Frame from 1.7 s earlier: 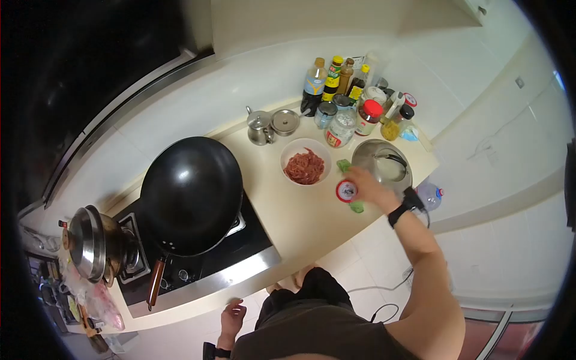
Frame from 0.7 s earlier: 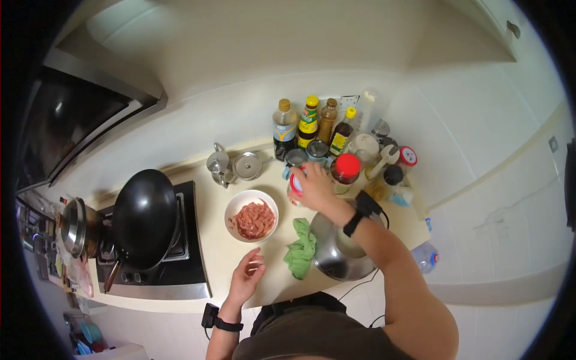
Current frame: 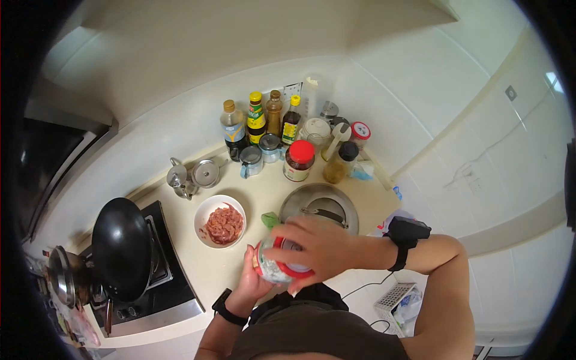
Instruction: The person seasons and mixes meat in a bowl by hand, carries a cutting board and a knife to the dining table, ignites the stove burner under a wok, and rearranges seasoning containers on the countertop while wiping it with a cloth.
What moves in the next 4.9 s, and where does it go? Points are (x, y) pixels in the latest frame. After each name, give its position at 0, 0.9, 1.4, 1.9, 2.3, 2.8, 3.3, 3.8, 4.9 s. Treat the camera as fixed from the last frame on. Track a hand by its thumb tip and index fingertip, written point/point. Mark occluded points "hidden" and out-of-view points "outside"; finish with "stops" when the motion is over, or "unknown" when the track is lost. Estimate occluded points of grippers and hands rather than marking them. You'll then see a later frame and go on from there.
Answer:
red and white jar lid: (293, 256) (340, 81) stops
glass jar with white packet inside: (273, 262) (335, 99) (333, 95) stops
oil dispenser with white handle: (336, 142) (336, 142) (336, 142) (334, 145) (330, 148) (325, 151) (319, 156) (309, 163) (294, 160)
dark sauce jar with plain red lid: (299, 160) (299, 160) (299, 160) (299, 160) (299, 160) (299, 160) (300, 158) (288, 168) (266, 180)
white ceramic pot: (315, 137) (315, 137) (315, 137) (315, 137) (315, 137) (315, 137) (315, 137) (315, 137) (319, 152)
white ceramic lid with knob: (316, 129) (316, 129) (316, 129) (316, 129) (316, 129) (316, 129) (316, 129) (316, 129) (321, 140)
left hand: (249, 240)/(281, 236) (293, 256)/(292, 251) (300, 246)/(299, 243) (299, 249)/(298, 246) (296, 250)/(296, 247) (295, 204)/(282, 195) (314, 162)/(290, 141) (302, 169)/(281, 150) (328, 170)/(324, 159)
right hand: (292, 291)/(267, 253) (334, 87)/(337, 70) (331, 88)/(335, 68) (351, 137)/(334, 128) (346, 142)/(332, 130) (339, 145)/(323, 137) (335, 149)/(317, 143) (323, 155)/(306, 148) (331, 150)/(312, 129)

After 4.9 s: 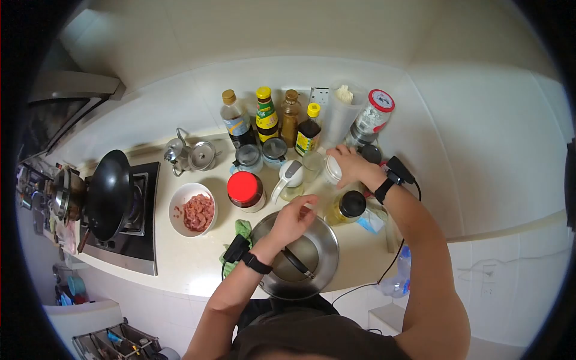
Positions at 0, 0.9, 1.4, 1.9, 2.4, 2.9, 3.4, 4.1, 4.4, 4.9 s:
white ceramic pot: (327, 180) (342, 179) (333, 183) (341, 187) (338, 191) (332, 201) (323, 205) (278, 246) (266, 258) (253, 274)
white ceramic lid with knob: (334, 168) (347, 170) (340, 179) (380, 167) (348, 186) (340, 195) (325, 200) (259, 246) (248, 259) (237, 275)
oil jar with black lid: (347, 208) (347, 208) (347, 208) (347, 208) (347, 208) (347, 208) (347, 208) (337, 195) (325, 189) (326, 178)
left hand: (314, 212)/(316, 196) (336, 227)/(338, 202) (324, 184)/(320, 179) (325, 175)/(322, 180) (326, 179)/(328, 186) (335, 179)/(329, 183) (311, 192)/(326, 193) (236, 241)/(261, 229) (224, 253)/(252, 240) (215, 271)/(242, 254)
right hand: (340, 185)/(329, 150) (359, 210)/(364, 173) (342, 196)/(337, 160) (378, 181)/(380, 138) (346, 201)/(347, 163) (343, 211)/(334, 171) (335, 218)/(327, 168) (340, 206)/(343, 178) (328, 198)/(332, 170) (328, 183)/(333, 156)

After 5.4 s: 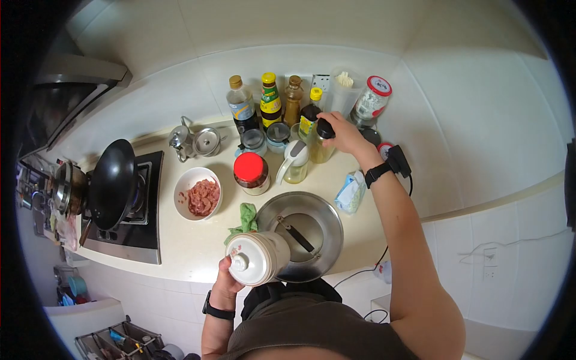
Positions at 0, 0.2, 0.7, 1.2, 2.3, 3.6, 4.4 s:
white ceramic pot: (265, 255) (265, 258) (240, 275) (199, 303) (219, 281) (219, 272) (231, 279)
white ceramic lid with knob: (246, 260) (246, 263) (222, 280) (183, 308) (199, 284) (195, 272) (206, 278)
blue and white plastic packet: (351, 193) (351, 193) (338, 191) (228, 225) stops
green cloth: (244, 221) (244, 221) (244, 221) (244, 221) (352, 189) (365, 208) (385, 239)
left hand: (225, 256)/(251, 238) (226, 258)/(253, 238) (202, 278)/(227, 257) (166, 308)/(186, 287) (183, 276)/(205, 261) (186, 270)/(192, 259) (191, 273)/(218, 253)
right hand: (326, 143)/(321, 116) (336, 148)/(344, 127) (337, 201)/(341, 184) (243, 246)/(242, 231) (334, 176)/(340, 166) (348, 198)/(353, 186) (388, 230)/(393, 220)

